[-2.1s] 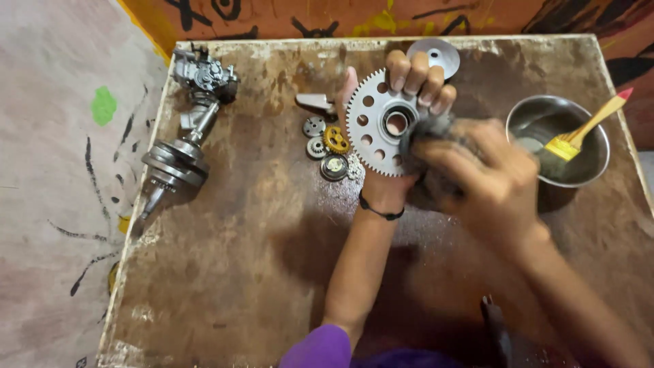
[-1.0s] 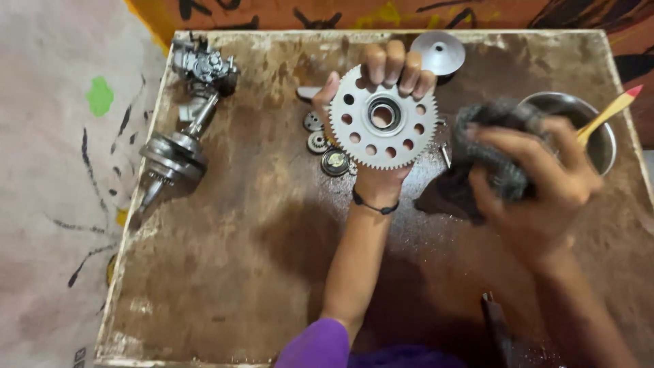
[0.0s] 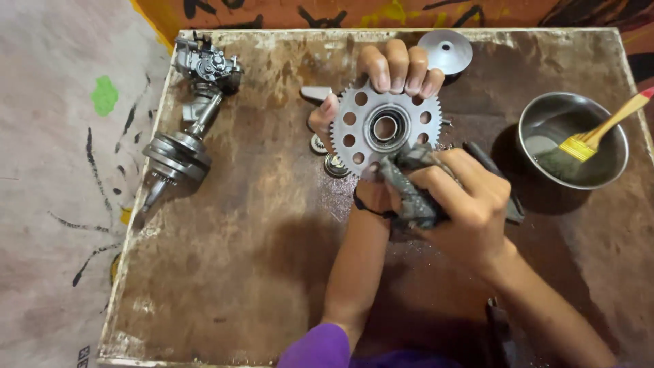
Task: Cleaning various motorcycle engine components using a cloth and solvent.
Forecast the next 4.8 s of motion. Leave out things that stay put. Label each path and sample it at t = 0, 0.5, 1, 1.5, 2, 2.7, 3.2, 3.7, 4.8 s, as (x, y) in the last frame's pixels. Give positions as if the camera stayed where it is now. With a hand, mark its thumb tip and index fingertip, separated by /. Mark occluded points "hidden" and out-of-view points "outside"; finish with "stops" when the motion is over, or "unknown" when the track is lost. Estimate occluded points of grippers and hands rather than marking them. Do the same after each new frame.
large silver gear with holes: (386, 127) (395, 128) (392, 126) (402, 128) (399, 124) (406, 123) (397, 126) (405, 125) (407, 127)
dark grey cleaning cloth: (417, 189) (425, 151) (453, 174) (437, 140) (428, 188) (413, 185) (434, 187) (433, 178) (429, 186)
left hand: (331, 104)/(383, 93) (351, 76)/(404, 92) (335, 90)/(381, 92) (358, 73)/(413, 86) (339, 89)/(386, 73) (358, 96)/(410, 72) (349, 94)/(385, 95) (356, 82)/(392, 94) (356, 93)/(399, 78)
right hand: (419, 159)/(438, 156) (413, 145)/(422, 126) (432, 168)/(447, 147) (419, 142)/(428, 116) (432, 172)/(443, 160) (407, 176)/(418, 159) (433, 170)/(452, 159) (446, 155)/(462, 149) (410, 195)/(422, 174)

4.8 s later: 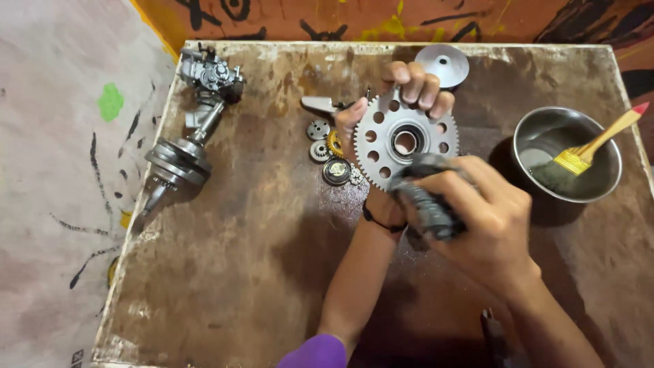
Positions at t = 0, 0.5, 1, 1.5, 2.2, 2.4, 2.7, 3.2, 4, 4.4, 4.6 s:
large silver gear with holes: (406, 141) (410, 146) (460, 119) (435, 94) (436, 95) (439, 83) (441, 89) (437, 108) (391, 137) (409, 136) (417, 139)
dark grey cleaning cloth: (427, 199) (451, 204) (485, 168) (460, 150) (441, 165) (435, 176) (462, 152) (462, 169) (422, 173) (459, 129) (506, 102)
left hand: (357, 108)/(399, 95) (370, 119)/(426, 91) (446, 128)/(452, 112) (411, 106)/(419, 91) (411, 108)/(415, 88) (416, 109)/(415, 90) (423, 114)/(416, 88) (415, 107)/(423, 95) (388, 114)/(422, 105) (363, 109)/(416, 98) (374, 119)/(430, 95)
right hand: (408, 208)/(420, 187) (445, 167)/(446, 154) (516, 115)/(512, 120) (485, 135)/(490, 121) (449, 158)/(452, 140) (440, 180)/(434, 165) (452, 149)/(466, 121) (463, 165)/(462, 124) (401, 171)/(422, 113) (455, 91)/(476, 76) (478, 84)/(533, 64)

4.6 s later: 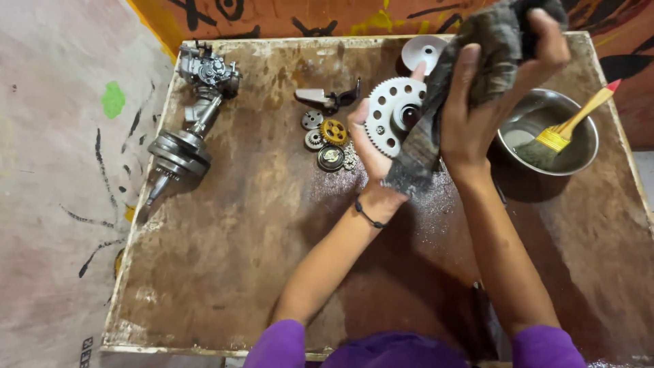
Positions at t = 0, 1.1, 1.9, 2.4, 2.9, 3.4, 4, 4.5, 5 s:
large silver gear with holes: (401, 117) (404, 93) (412, 97) (414, 128) (427, 160) (422, 158) (384, 167) (385, 192) (362, 210)
dark grey cleaning cloth: (475, 72) (422, 145) (427, 148) (457, 126) (474, 127) (471, 125) (426, 182) (410, 221) (392, 230)
left hand: (360, 100)/(410, 74) (367, 95)/(413, 28) (392, 73)/(409, 80) (418, 110)/(424, 122) (423, 119)/(427, 120) (410, 121)/(424, 126) (368, 138)/(386, 145) (360, 173)/(379, 170) (341, 205)/(356, 195)
right hand: (449, 57)/(496, 34) (435, 143)/(444, 136) (454, 130)/(464, 124) (467, 122)/(479, 112) (477, 134)/(489, 122) (465, 147)/(478, 129) (436, 185)/(437, 158) (424, 231)/(426, 203) (412, 246)/(400, 211)

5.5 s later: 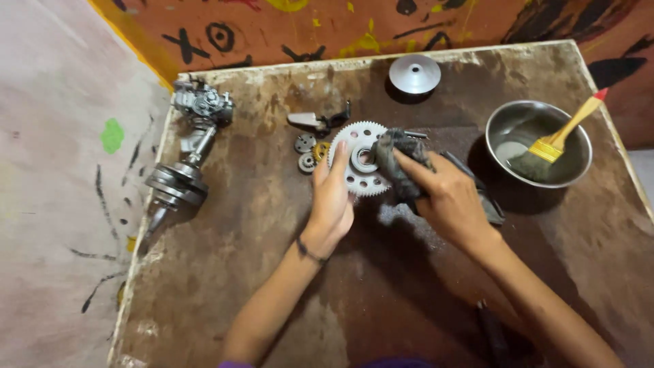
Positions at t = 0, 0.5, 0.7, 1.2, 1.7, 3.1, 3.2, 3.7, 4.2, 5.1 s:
large silver gear with holes: (363, 158) (359, 166) (354, 166) (349, 169) (355, 183) (350, 107) (345, 108) (344, 94) (353, 99) (347, 106)
dark grey cleaning cloth: (404, 169) (390, 165) (386, 175) (388, 173) (388, 166) (373, 95) (353, 132) (351, 113) (369, 143) (392, 158)
left hand: (341, 147)/(357, 140) (338, 148)/(354, 144) (337, 151)/(352, 146) (346, 145)/(358, 149) (346, 152)/(359, 155) (328, 84)/(361, 60) (309, 84)/(348, 56) (301, 84)/(339, 47) (314, 79)/(355, 53) (305, 84)/(344, 49)
right hand: (421, 197)/(395, 160) (408, 196)/(380, 153) (409, 200)/(379, 153) (411, 206)/(377, 162) (420, 203)/(371, 163) (362, 122)/(370, 107) (353, 143)/(358, 129) (346, 143)/(350, 120) (366, 154)/(362, 134) (390, 148)/(394, 134)

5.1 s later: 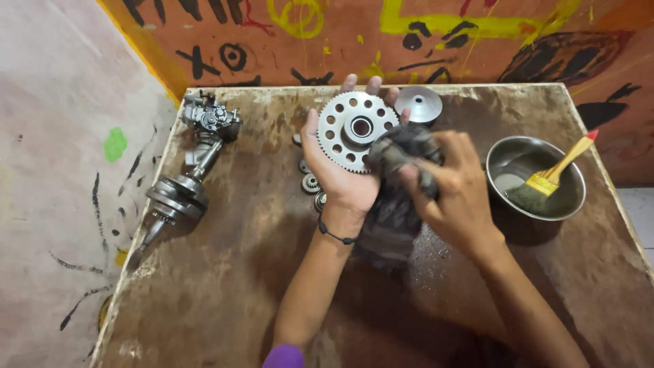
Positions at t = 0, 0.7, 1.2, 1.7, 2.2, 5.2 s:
large silver gear with holes: (358, 131) (360, 135) (363, 138) (362, 144) (370, 147) (356, 122)
dark grey cleaning cloth: (399, 184) (392, 188) (402, 187) (403, 180) (403, 185) (551, 278)
steel crankshaft: (177, 198) (177, 198) (177, 198) (177, 198) (177, 198) (160, 200)
left hand: (317, 107)/(359, 76) (319, 116)/(355, 87) (325, 115)/(366, 90) (318, 123)/(359, 96) (330, 121)/(371, 92) (195, 219)/(126, 184)
right hand: (398, 174)/(401, 161) (396, 182)/(404, 173) (404, 176)/(412, 169) (395, 174)/(402, 154) (402, 169)/(419, 156) unknown

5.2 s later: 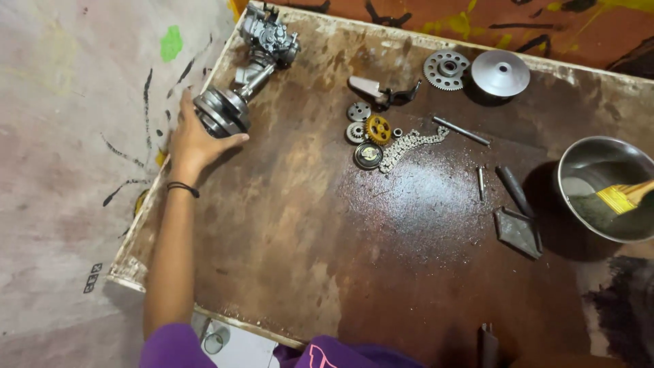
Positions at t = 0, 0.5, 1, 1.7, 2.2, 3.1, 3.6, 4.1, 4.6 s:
dark grey cleaning cloth: (623, 312) (623, 312) (579, 253) (500, 148) (522, 167) (531, 175) (553, 163) (517, 182) (550, 170)
steel crankshaft: (222, 112) (220, 113) (240, 146) (430, 204) (481, 213) (484, 220) (477, 220) (480, 223) (492, 231)
left hand: (247, 142)/(189, 89) (246, 131)/(200, 125) (238, 158)/(227, 144) (422, 233)/(425, 177) (473, 254)/(477, 199) (476, 257)/(483, 162) (466, 260)/(475, 146) (466, 262)/(487, 157) (498, 233)/(510, 178)

